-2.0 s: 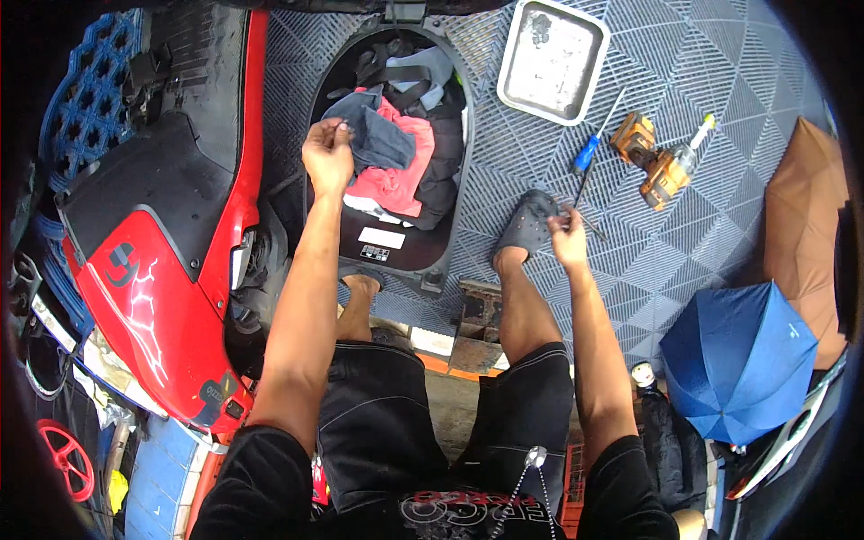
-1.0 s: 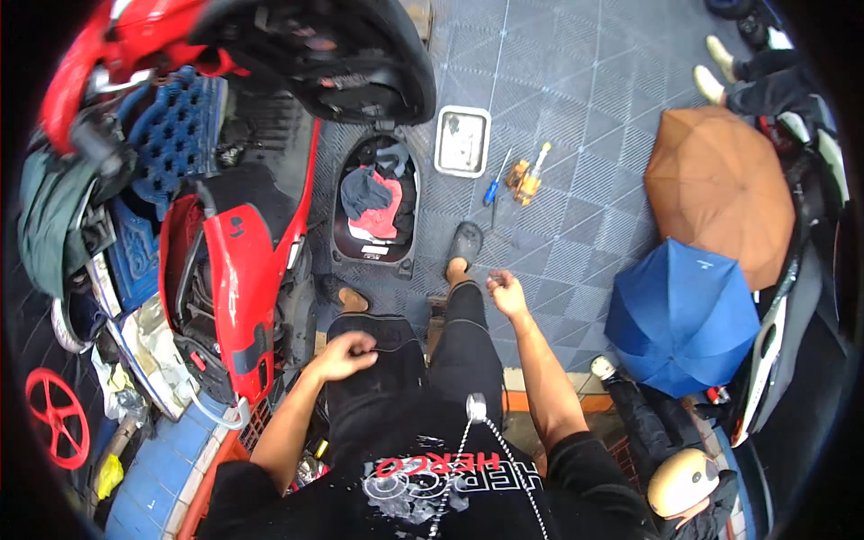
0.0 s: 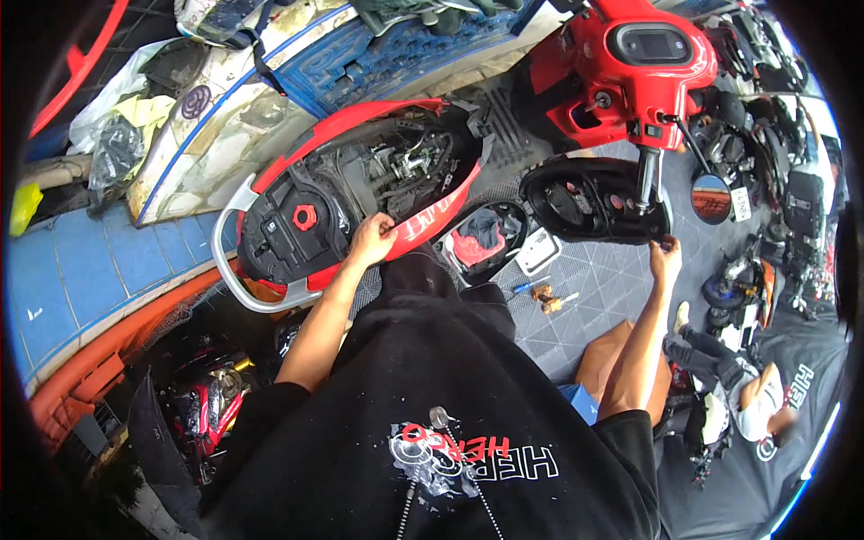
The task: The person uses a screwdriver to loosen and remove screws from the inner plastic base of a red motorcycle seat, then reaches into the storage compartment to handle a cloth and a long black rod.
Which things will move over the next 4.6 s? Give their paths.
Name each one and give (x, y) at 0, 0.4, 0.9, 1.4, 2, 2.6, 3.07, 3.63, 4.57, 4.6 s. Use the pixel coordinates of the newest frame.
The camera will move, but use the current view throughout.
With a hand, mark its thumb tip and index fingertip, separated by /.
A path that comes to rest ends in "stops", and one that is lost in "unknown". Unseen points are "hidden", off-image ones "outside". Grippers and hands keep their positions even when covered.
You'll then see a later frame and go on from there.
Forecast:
under-seat storage bin with clothes: (483, 240) (483, 240) (483, 240) (483, 240) (466, 252) (479, 245) (487, 284) (476, 316) (398, 331) (394, 331)
black hinged scooter seat: (591, 200) (591, 200) (600, 193) (593, 201) (600, 202) (608, 209) (622, 281) (657, 379) (702, 324) (704, 307)
left hand: (393, 232)/(388, 224) (425, 222)/(419, 210) (452, 268)/(444, 259) (453, 284)/(445, 283) (455, 281)/(439, 281) (454, 269)/(445, 276) (455, 301)/(435, 292) (439, 334)/(424, 336) (333, 392)/(332, 385) (325, 392)/(324, 385)
right hand: (650, 240)/(664, 234) (655, 244)/(673, 239) (647, 217)/(662, 196) (651, 226)/(660, 207) (692, 243)/(705, 222) (686, 253)/(699, 230) (688, 348)/(714, 327) (720, 461)/(748, 437) (687, 462)/(722, 441) (676, 455)/(712, 433)

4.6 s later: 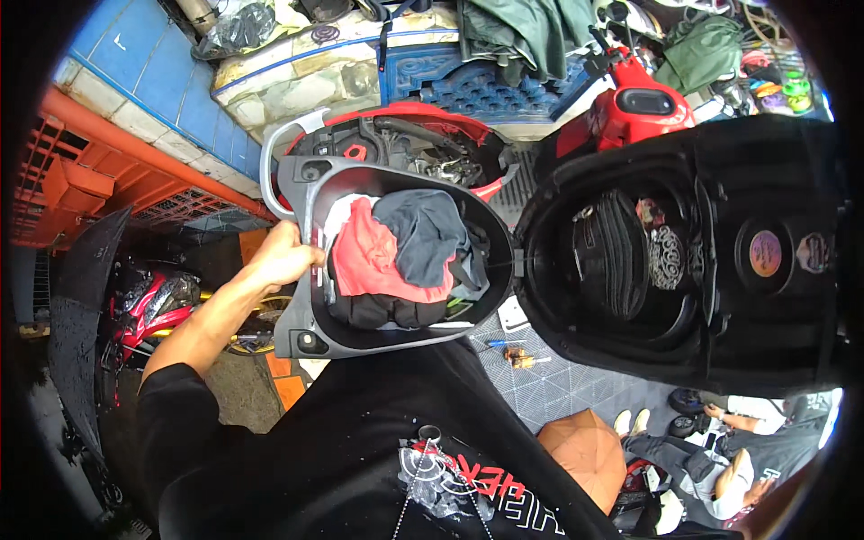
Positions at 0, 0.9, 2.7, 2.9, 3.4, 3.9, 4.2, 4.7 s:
under-seat storage bin with clothes: (402, 259) (449, 152) (446, 147) (445, 153) (442, 159) stops
black hinged scooter seat: (686, 256) (680, 137) hidden (642, 108) (630, 120) (643, 112) (636, 121) (640, 128)
left hand: (324, 256)/(325, 254) (395, 145)/(384, 152) (395, 143)/(385, 151) (398, 150)/(389, 155) (396, 163)/(388, 165) (396, 155)/(388, 163) (396, 172)/(384, 166) (395, 175)/(379, 162)
right hand: (681, 434)/(715, 405) (621, 347)/(644, 322) unknown

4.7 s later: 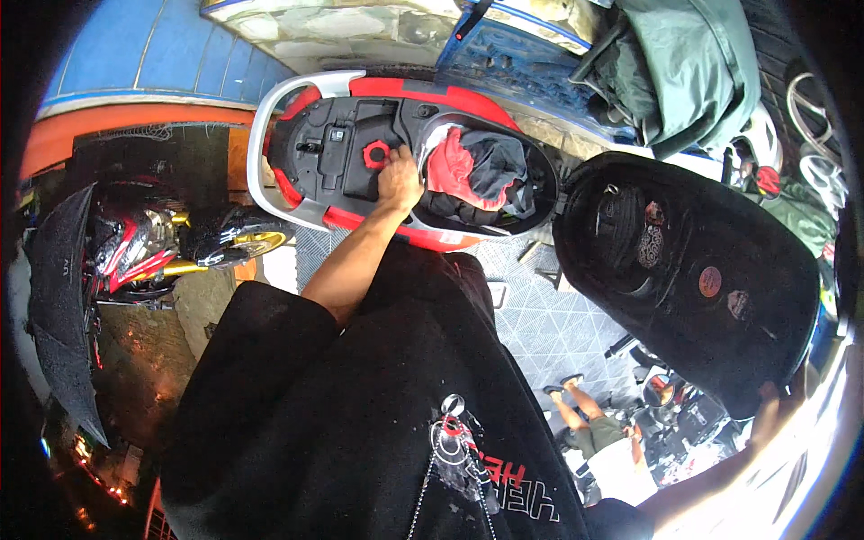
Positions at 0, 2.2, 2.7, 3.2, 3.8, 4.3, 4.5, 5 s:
under-seat storage bin with clothes: (479, 174) (469, 167) (460, 159) (474, 171) stops
left hand: (416, 175)/(403, 153) (433, 224)/(433, 206) (430, 217)/(427, 202) (419, 191)/(402, 166) (414, 210)/(400, 173) (416, 198)/(407, 170) (417, 197)/(408, 170) (409, 193)/(409, 170)

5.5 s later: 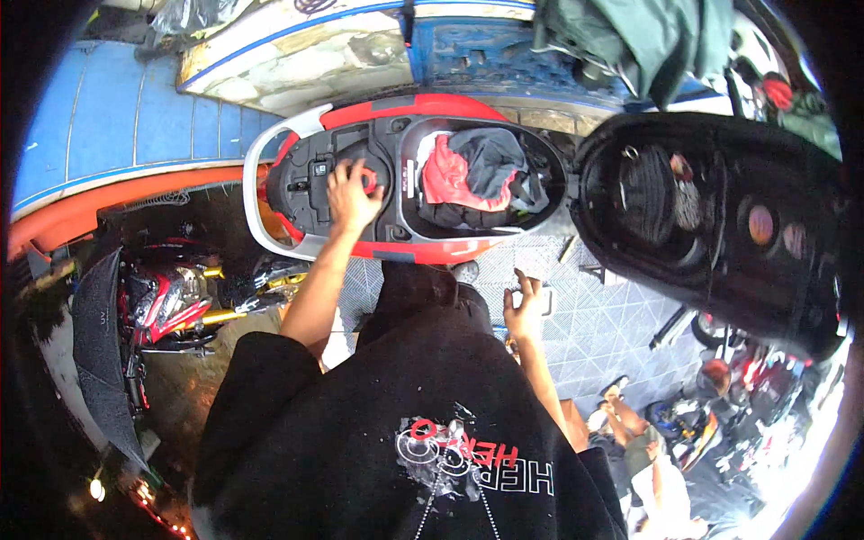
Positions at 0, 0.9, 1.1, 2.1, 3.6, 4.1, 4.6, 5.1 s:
left hand: (378, 186)/(362, 160) (369, 193)/(373, 162) (361, 190)/(358, 157) (321, 199)/(318, 189) (355, 197)/(350, 172) (353, 199)/(346, 171) (352, 203)/(348, 176) (368, 203)/(364, 170)
right hand: (510, 293)/(519, 272) (432, 265)/(437, 241) (370, 197)/(373, 165) (376, 198)/(374, 172) (378, 201)/(374, 166) (359, 195)/(392, 173) (370, 202)/(371, 175) (369, 219)/(396, 174)

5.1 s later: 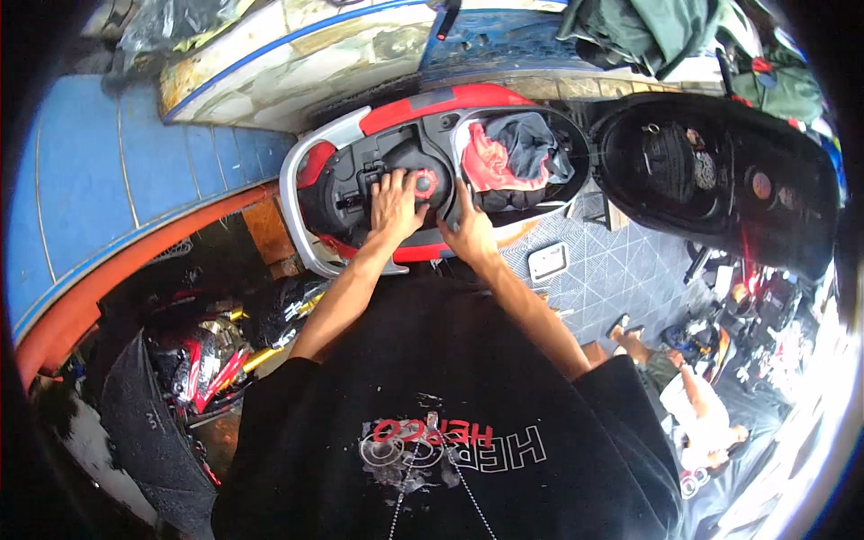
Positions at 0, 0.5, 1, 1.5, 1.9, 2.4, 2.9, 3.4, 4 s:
black Y-shaped socket wrench: hidden hidden (511, 306) (511, 306) (511, 306) (511, 306) (511, 306) (490, 310) (596, 391)
small metal bolts: hidden hidden hidden hidden hidden (536, 259) (532, 270) (528, 262) (606, 331)
left hand: (423, 206)/(414, 173) (410, 188)/(408, 160) (492, 310)/(507, 299) (545, 259)/(549, 257) (536, 253)/(536, 253) (537, 259)/(538, 260) (536, 271)/(530, 272) (529, 264)/(526, 266) (609, 330)/(606, 330)
right hand: (437, 223)/(461, 174) (517, 321)/(534, 320) (515, 362)/(511, 363) (502, 313)/(502, 314) (532, 277)/(533, 276) (528, 269)/(527, 269) (517, 288)/(519, 291) (484, 309)/(480, 311) (583, 381)/(584, 369)

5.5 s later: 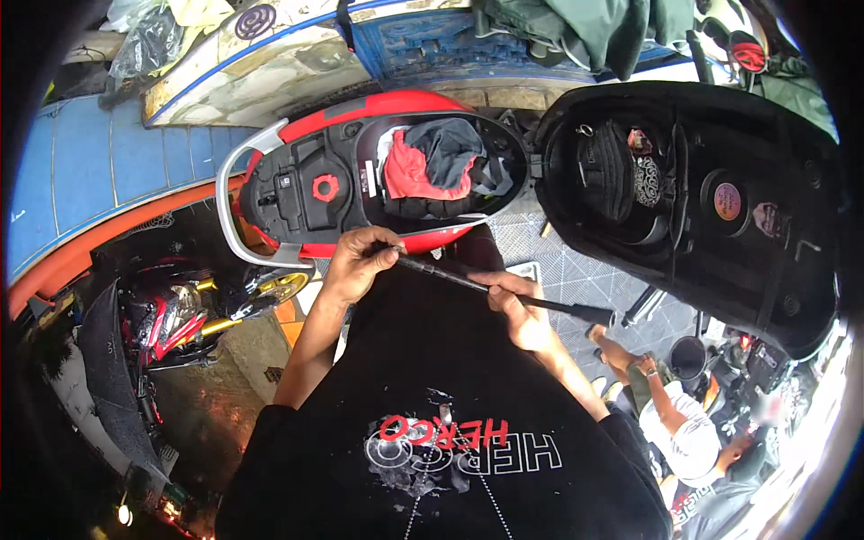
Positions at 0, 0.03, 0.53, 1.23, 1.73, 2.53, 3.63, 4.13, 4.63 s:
black Y-shaped socket wrench: (497, 293) (502, 293) (516, 292) (475, 261) (414, 185) (370, 127) (475, 190) (518, 205) (527, 213)
small metal bolts: (377, 248) (379, 249) (391, 261) (390, 235) (382, 155) (377, 135) hidden hidden hidden
left hand: (402, 258)/(398, 249) (402, 257)/(399, 249) (405, 268)/(397, 258) (374, 232)/(390, 227) (375, 153)/(387, 146) (374, 138)/(382, 125) (357, 133)/(353, 133) (349, 132)/(331, 140) (348, 133)/(340, 136)
right hand: (499, 291)/(483, 279) (500, 291)/(484, 278) (503, 292)/(486, 276) (462, 260)/(450, 248) (421, 188)/(414, 171) (384, 133)/(372, 125) (476, 198)/(475, 191) (507, 210)/(506, 201) (509, 214)/(508, 206)

